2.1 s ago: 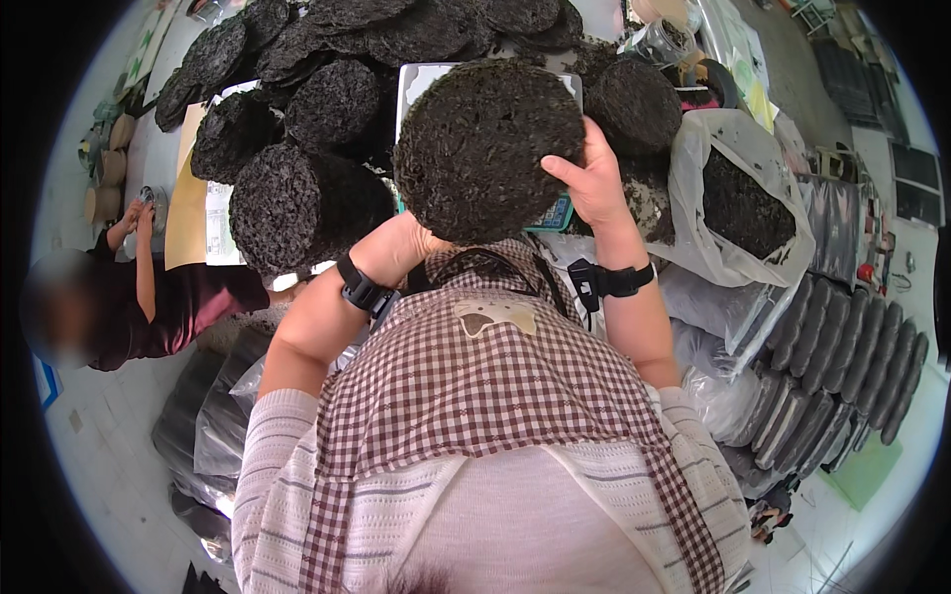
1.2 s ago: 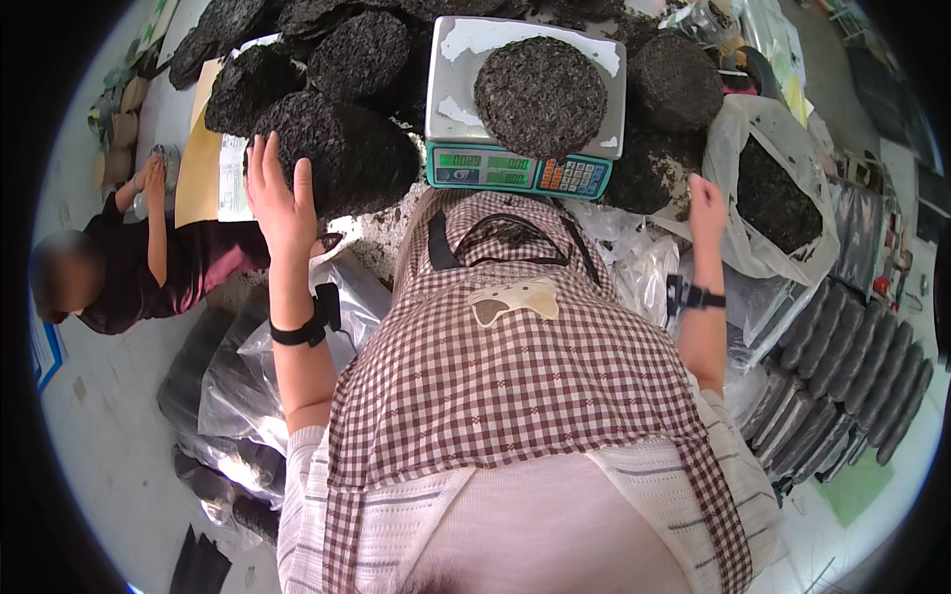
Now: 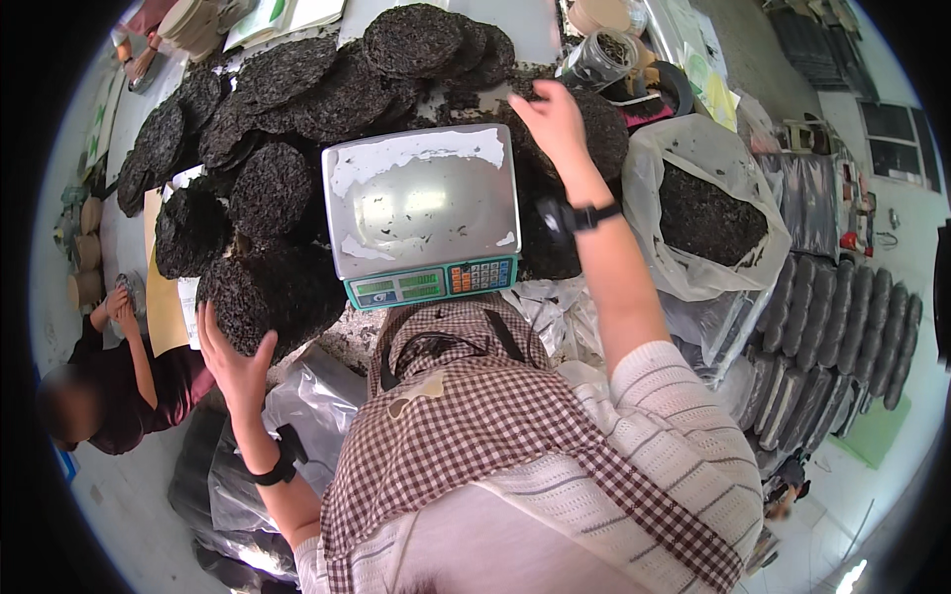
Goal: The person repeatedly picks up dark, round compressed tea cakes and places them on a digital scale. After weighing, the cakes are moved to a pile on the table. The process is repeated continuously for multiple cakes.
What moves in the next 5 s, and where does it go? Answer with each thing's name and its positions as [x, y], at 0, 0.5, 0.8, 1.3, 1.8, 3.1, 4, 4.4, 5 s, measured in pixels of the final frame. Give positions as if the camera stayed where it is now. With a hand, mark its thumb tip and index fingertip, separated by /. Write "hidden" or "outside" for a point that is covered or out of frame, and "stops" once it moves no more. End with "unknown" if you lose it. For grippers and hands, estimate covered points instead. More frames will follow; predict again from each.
dark round tea cake: [233, 304] [233, 304] [233, 304] [233, 304] [233, 304] [211, 310] [382, 237] [439, 197] [458, 183]
dark round tea cake: [584, 137] [584, 137] [584, 137] [584, 137] [584, 137] [584, 137] [564, 140] hidden hidden
left hand: [262, 335]/[208, 302] [254, 353]/[215, 307] [256, 350]/[216, 306] [264, 357]/[218, 311] [270, 369]/[222, 317] [211, 357]/[202, 334] [328, 278]/[319, 247] [388, 215]/[366, 193] [259, 300]/[232, 277]
right hand: [508, 102]/[536, 87] [578, 175]/[585, 148] [581, 161]/[585, 154] [579, 112]/[582, 114] [581, 103]/[583, 104] [574, 163]/[580, 138] [608, 160]/[604, 140] [461, 219]/[463, 193] [608, 225]/[606, 220]

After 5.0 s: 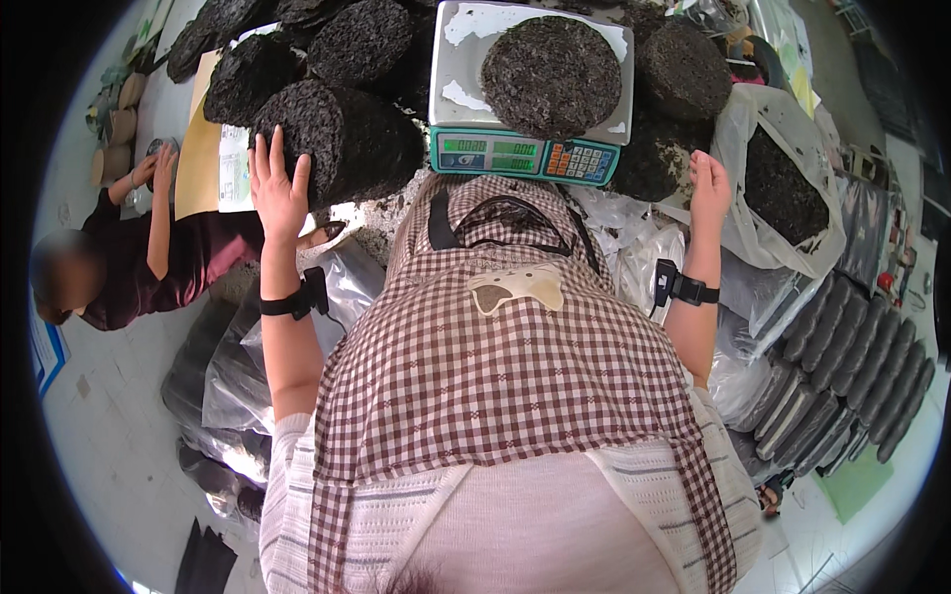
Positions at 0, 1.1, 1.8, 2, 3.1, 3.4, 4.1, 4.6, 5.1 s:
dark round tea cake: [551, 77] [510, 88] outside outside outside outside outside hidden hidden
dark round tea cake: [297, 141] [297, 141] [297, 141] [297, 141] [297, 141] [292, 152] [397, 82] [453, 80] hidden
dark round tea cake: [687, 70] [687, 70] [687, 70] [687, 70] [687, 70] [683, 67] [557, 56] [525, 107] [526, 99]
left hand: [305, 155]/[279, 127] [573, 84]/[570, 38] [412, 14]/outside [422, 43]/[390, 13] [312, 213]/[262, 148] [295, 209]/[260, 165] [331, 113]/[359, 95] [493, 132]/[516, 150] [344, 140]/[346, 116]
right hand: [702, 154]/[697, 152] [579, 49]/[586, 57] [737, 156]/[736, 157] [682, 141]/[676, 154] [666, 104]/[686, 78] [671, 94]/[686, 74] [624, 78]/[610, 60] [580, 66]/[583, 34] [551, 169]/[555, 134]

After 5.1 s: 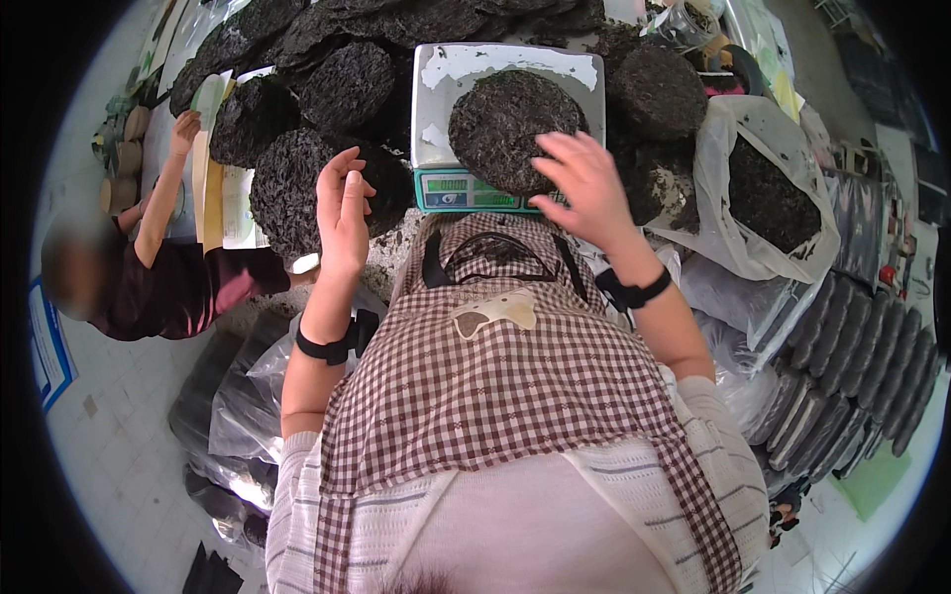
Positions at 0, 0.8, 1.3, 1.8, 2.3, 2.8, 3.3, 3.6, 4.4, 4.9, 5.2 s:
dark round tea cake: [517, 132] [529, 128] outside outside outside outside outside outside outside outside hidden
dark round tea cake: [293, 192] [293, 192] [293, 192] [293, 192] [228, 182] [343, 109] hidden hidden [456, 71] hidden hidden
dark round tea cake: [661, 89] [661, 89] [661, 89] [660, 92] [641, 73] [554, 155] [523, 126] [518, 137] [510, 101] stops
left hand: [353, 172]/[355, 150] [502, 129]/[473, 88] [321, 182]/[282, 140] [318, 236]/[286, 169] [212, 219]/[199, 210] [398, 135]/[413, 133] [403, 125]/[445, 137] [477, 129]/[461, 109] [476, 114]/[448, 90] [479, 191]/[481, 116] [318, 143]/[294, 122]
right hand: [541, 196]/[543, 162] [560, 136]/[586, 133] [577, 16]/[594, 19] [657, 127]/[667, 108] [689, 90]/[673, 78] [610, 139]/[595, 104] [564, 103]/[565, 88] [565, 131]/[559, 115] [576, 92]/[578, 97] [717, 18]/[721, 20] [723, 114]/[717, 116]

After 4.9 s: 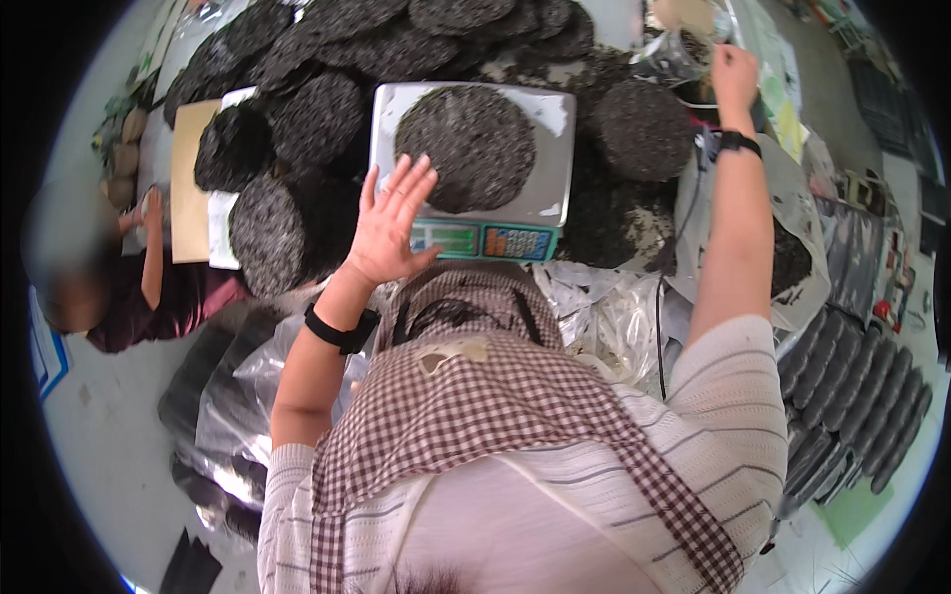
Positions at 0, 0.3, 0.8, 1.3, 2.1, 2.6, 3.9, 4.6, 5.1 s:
dark round tea cake: [465, 148] [465, 148] [474, 144] [442, 45] [399, 2] hidden hidden hidden hidden
dark round tea cake: [267, 235] [267, 235] [267, 235] [267, 235] [246, 230] [232, 227] [439, 177] [450, 162] [454, 165]
dark round tea cake: [645, 129] [645, 129] [645, 129] [645, 129] [646, 125] [735, 112] hidden hidden hidden
left hand: [435, 242]/[434, 171] [276, 201]/[255, 178] [420, 117]/[397, 94] [385, 161]/[345, 121] [276, 263]/[263, 232] [200, 269]/[199, 251] [323, 205]/[319, 175] [426, 171]/[386, 137] [435, 197]/[421, 157]
right hand: [716, 48]/[720, 50] [709, 157]/[704, 157] [567, 164]/[570, 181] [474, 44]/[490, 32] [629, 163]/[645, 136] [730, 143]/[740, 142] [640, 204]/[641, 207] [535, 185]/[554, 159] [603, 247]/[612, 221]

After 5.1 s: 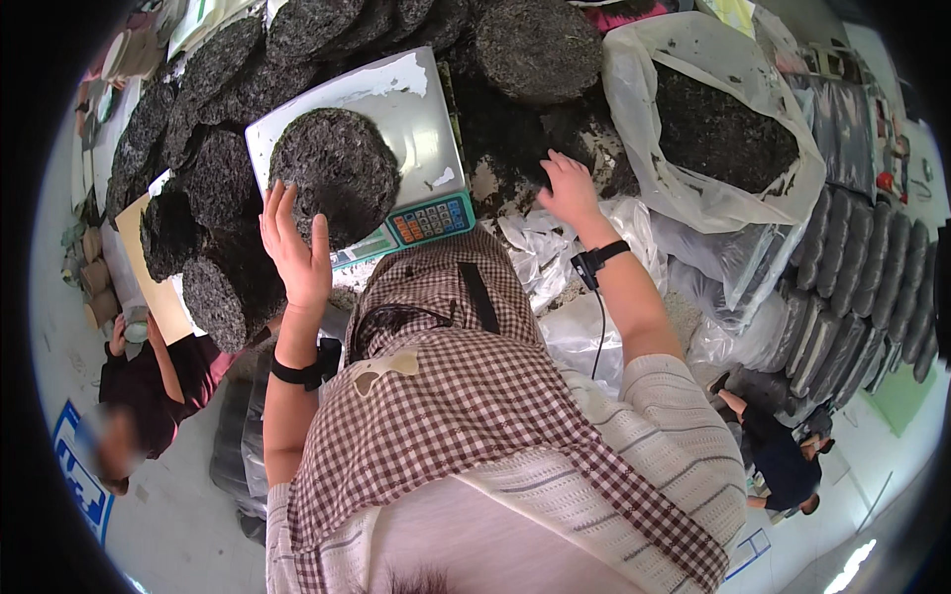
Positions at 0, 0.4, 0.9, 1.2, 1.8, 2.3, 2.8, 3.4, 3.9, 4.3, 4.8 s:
dark round tea cake: [333, 177] [333, 177] [333, 177] [333, 177] [333, 177] [331, 176] [321, 183] [337, 136] [253, 81] [278, 94] [264, 43]
torn dark tea cake piece: [513, 156] [539, 172] [479, 201] [514, 170] [558, 143] [536, 151] stops
left hand: [320, 215]/[291, 185] [489, 157]/[487, 104] [453, 166]/[443, 147] [306, 134]/[311, 129] [239, 219]/[228, 209] [356, 190]/[315, 127] [280, 172]/[259, 139] [284, 132]/[255, 140] [232, 170]/[175, 152] [245, 145]/[225, 114] [258, 316]/[199, 300]
right hand: [544, 188]/[545, 157] [571, 160]/[567, 142] [484, 185]/[486, 170] [527, 141]/[524, 131] [606, 143]/[590, 147] [394, 197]/[427, 171] [469, 208]/[488, 207] [366, 121]/[365, 109] [244, 64]/[239, 55] [278, 84]/[274, 67] [458, 45]/[473, 21]

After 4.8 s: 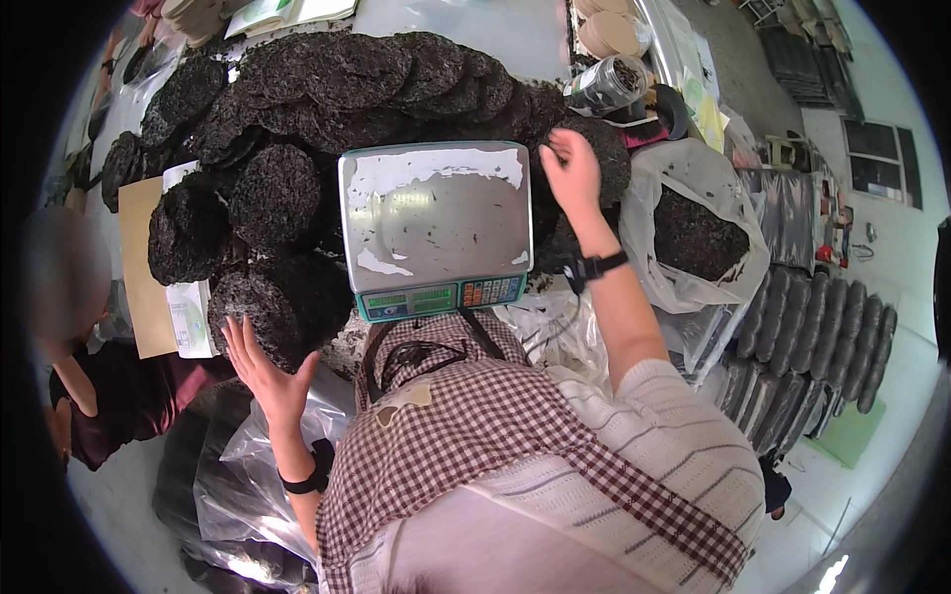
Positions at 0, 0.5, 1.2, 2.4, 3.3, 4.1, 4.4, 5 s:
dark round tea cake: [253, 319] [253, 319] [253, 319] [253, 319] [317, 310] hidden hidden hidden
dark round tea cake: [591, 160] [591, 160] [591, 160] [586, 158] [374, 252] [423, 274] [441, 272] [455, 277]
left hand: [306, 349]/[244, 316] [293, 348]/[248, 303] [293, 346]/[246, 305] [292, 346]/[246, 300] [292, 275]/[301, 256] [446, 309]/[449, 302] [458, 296]/[458, 290] [432, 273]/[438, 274]
right hand: [539, 149]/[554, 132] [598, 173]/[603, 165] [645, 131]/[643, 131] [581, 194]/[597, 157] [429, 240]/[426, 199] [485, 273]/[476, 240] [498, 280]/[484, 251] [513, 279]/[494, 249]

